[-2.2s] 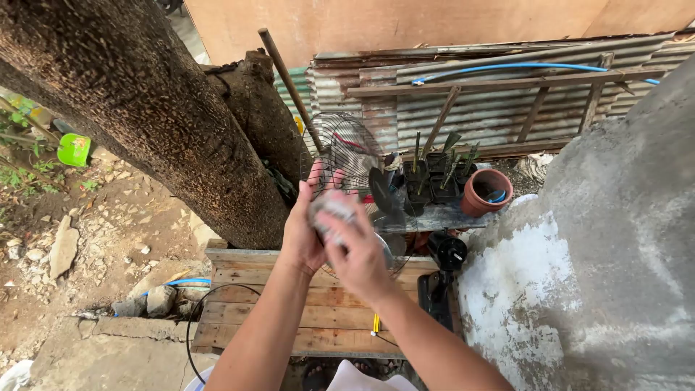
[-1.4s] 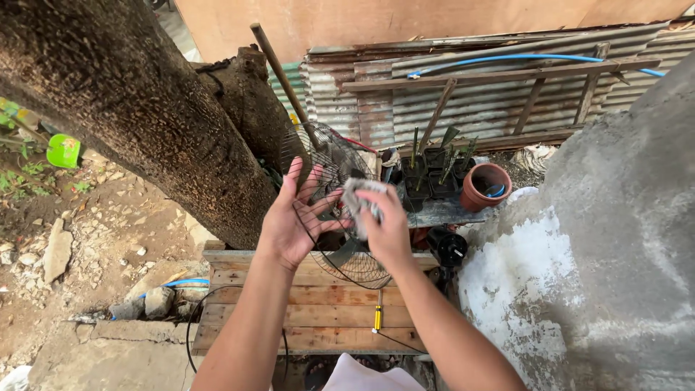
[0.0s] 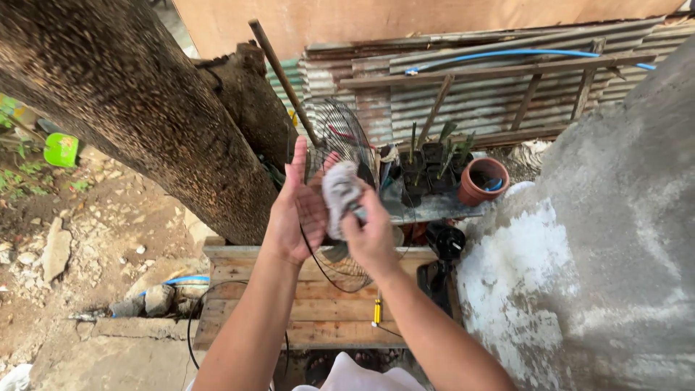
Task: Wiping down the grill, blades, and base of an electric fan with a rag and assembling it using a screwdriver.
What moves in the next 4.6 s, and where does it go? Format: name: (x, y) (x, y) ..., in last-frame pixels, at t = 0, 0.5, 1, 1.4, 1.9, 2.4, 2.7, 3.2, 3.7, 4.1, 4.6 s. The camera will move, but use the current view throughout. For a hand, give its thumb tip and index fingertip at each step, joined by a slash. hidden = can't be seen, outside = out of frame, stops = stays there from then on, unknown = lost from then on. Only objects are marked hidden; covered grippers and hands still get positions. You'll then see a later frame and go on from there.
gray cloth rag: (342, 195) (361, 191) (363, 213) (357, 216) (335, 262) (382, 184) (361, 171) (377, 198) (316, 202) (351, 194) (331, 231)
black wire front fan grill with logo cap: (339, 195) (339, 203) (346, 217) (339, 217) (335, 214) (334, 202) (336, 205) (339, 207) (352, 206) (335, 218) (351, 219)
left hand: (284, 163)/(304, 137) (280, 170)/(297, 142) (276, 174)/(293, 150) (276, 175)/(292, 152) (279, 165)/(294, 157) (351, 185)/(364, 167) (347, 197)/(346, 168) (290, 184)/(296, 151) (293, 176)/(300, 149) (279, 171)/(285, 148) (285, 166)/(287, 154)
right hand: (345, 211)/(346, 186) (358, 194)/(368, 170) (349, 204)/(359, 177) (357, 194)/(348, 190) (314, 290)/(334, 242) (359, 193)/(387, 169) (359, 176)/(358, 165) (364, 205)/(372, 180) (311, 231)/(304, 201) (357, 209)/(353, 183) (323, 271)/(322, 234)

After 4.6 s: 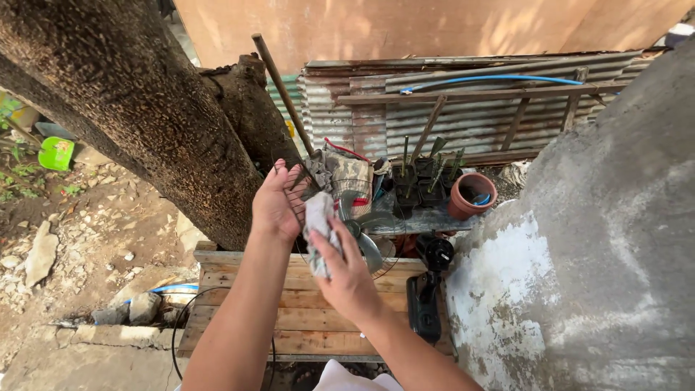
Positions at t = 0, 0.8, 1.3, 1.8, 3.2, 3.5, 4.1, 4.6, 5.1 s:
gray cloth rag: (320, 230) (363, 186) (314, 197) (330, 206) (379, 162) (279, 130) (343, 130) (369, 205) (416, 198)
black wire front fan grill with logo cap: (342, 223) (337, 210) (352, 209) (339, 185) (308, 184) (316, 186) (300, 187) (299, 170) (302, 180)
left hand: (281, 169)/(284, 159) (299, 171)/(312, 146) (292, 172)/(303, 148) (264, 150)/(275, 128) (206, 195)/(224, 186) (221, 187)/(240, 182) (188, 183)/(205, 182) (188, 176)/(203, 172) (197, 208)/(211, 198)
right hand: (311, 269)/(311, 232) (361, 197)/(367, 189) (315, 224)/(320, 215) (332, 240)/(333, 232) (371, 169)/(375, 161) (265, 165)/(259, 141) (351, 150)/(348, 130) (366, 219)/(370, 203) (435, 196)/(407, 194)

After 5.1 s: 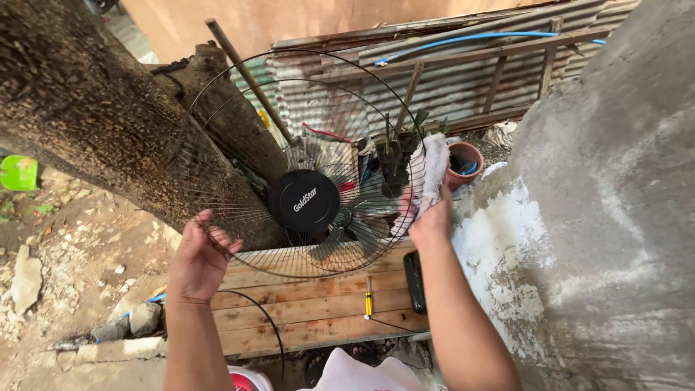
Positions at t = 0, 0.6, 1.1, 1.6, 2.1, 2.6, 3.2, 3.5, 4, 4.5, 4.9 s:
gray cloth rag: (425, 179) (339, 186) (286, 204) (385, 161) (307, 199) (395, 177) (258, 192) (300, 230) (425, 208) (409, 204) (339, 224)
black wire front fan grill with logo cap: (302, 179) (310, 257) (317, 250) (329, 225) (353, 202) (335, 181) (362, 194) (340, 180) (313, 190) (334, 203) (354, 192)
left hand: (195, 228)/(208, 214) (265, 191)/(266, 196) (277, 199)/(282, 207) (255, 186)/(257, 214) (257, 185)/(267, 211) (221, 186)/(234, 212) (260, 190)/(273, 194) (237, 193)/(253, 211) (215, 224)/(234, 242) (256, 214)/(257, 219) (295, 200)/(280, 185)
right hand: (444, 174)/(414, 177) (350, 183)/(348, 181) (278, 210)/(291, 202) (394, 160)/(408, 141) (293, 237)/(284, 219) (387, 202)/(390, 175) (262, 224)/(245, 204) (305, 261)/(291, 253) (435, 198)/(438, 190) (412, 188)/(409, 181) (326, 257)/(323, 244)

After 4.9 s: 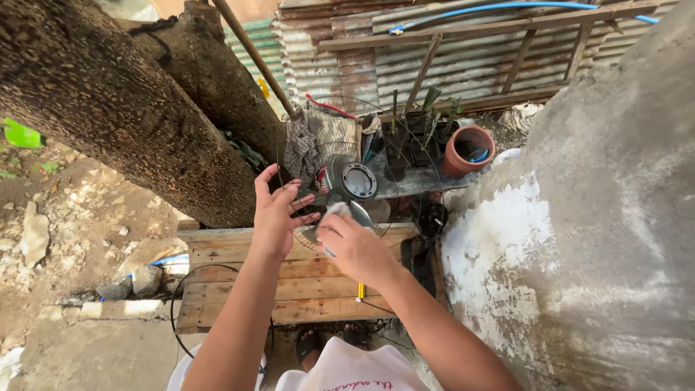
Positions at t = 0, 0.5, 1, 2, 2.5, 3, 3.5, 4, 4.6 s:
gray cloth rag: (338, 217) (341, 163) (410, 197) (439, 236) (454, 203) (448, 197) (405, 226) (398, 238) (393, 232)
black wire front fan grill with logo cap: (356, 182) (345, 191) (333, 180) (376, 184) (422, 129) (433, 120) (370, 194) (334, 192) (338, 190)
black wire rear fan grill: (337, 202) (337, 202) (337, 202) (337, 194) (313, 222) (303, 232) (317, 207) (333, 189) (338, 187)
gray five-blade fan propeller: (336, 200) (336, 200) (336, 200) (339, 196) (314, 220) (304, 227) (316, 202) (333, 191) (336, 189)
left hand: (292, 187)/(277, 168) (287, 186)/(284, 166) (264, 199)/(262, 190) (310, 239)/(307, 236) (283, 277)/(278, 269) (270, 285)/(269, 279) (286, 259)/(284, 252) (289, 233)/(276, 222) (296, 224)/(288, 220)
right hand: (321, 252)/(319, 238) (342, 162)/(338, 159) (409, 172)/(420, 171) (441, 209)/(438, 210) (472, 180)/(471, 185) (470, 175)/(468, 179) (411, 199)/(411, 205) (392, 215)/(391, 217) (391, 211)/(393, 211)

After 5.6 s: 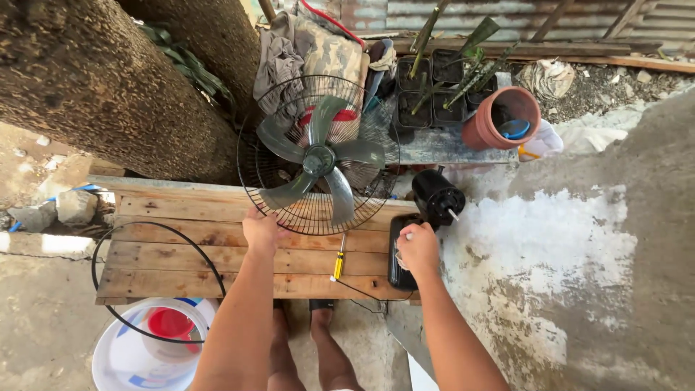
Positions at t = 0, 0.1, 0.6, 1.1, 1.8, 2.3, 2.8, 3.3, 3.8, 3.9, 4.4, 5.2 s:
gray cloth rag: (403, 254) (393, 255) (270, 294) outside (135, 371) (191, 307) (179, 313) (167, 321) outside outside outside outside
black wire front fan grill with logo cap: (318, 160) (316, 161) (303, 167) stops
black wire rear fan grill: (318, 157) (316, 159) (302, 165) stops
gray five-blade fan propeller: (318, 161) (317, 162) (293, 175) stops
left hand: (273, 214)/(259, 204) (277, 212)/(268, 206) (242, 285)/(257, 275) outside (144, 378)/(136, 368) (191, 317)/(193, 312) (197, 302)/(202, 298) (182, 324)/(164, 317) (115, 387)/(105, 378) outside outside outside
right hand: (400, 236)/(403, 234) (396, 236)/(398, 233) (269, 263)/(261, 261) outside/(104, 386) (139, 377)/(141, 370) (195, 314)/(192, 309) (220, 299)/(219, 289) (157, 330)/(163, 323) outside outside (78, 385)/outside outside

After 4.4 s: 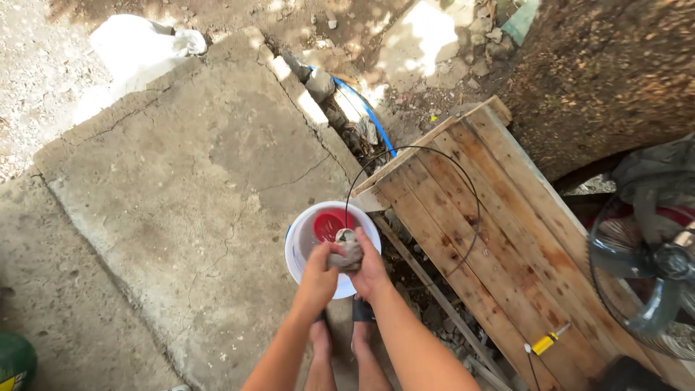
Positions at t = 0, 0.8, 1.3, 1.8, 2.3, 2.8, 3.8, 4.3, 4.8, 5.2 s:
gray cloth rag: (346, 251) (316, 224) (320, 211) (331, 232) (368, 243) (424, 258) (603, 262) (591, 274) outside outside
left hand: (336, 270)/(341, 251) (326, 233)/(329, 228) (335, 244)/(333, 236) (338, 251)/(324, 223) (359, 270)/(352, 242) (429, 215)/(455, 230) (527, 228)/(522, 243) (554, 260)/(528, 230) outside outside
right hand: (365, 230)/(346, 234) (303, 219)/(315, 223) (312, 205)/(320, 213) (348, 200)/(347, 203) (370, 203)/(373, 215) (464, 213)/(440, 223) (685, 259)/outside (666, 276)/(662, 258) outside outside

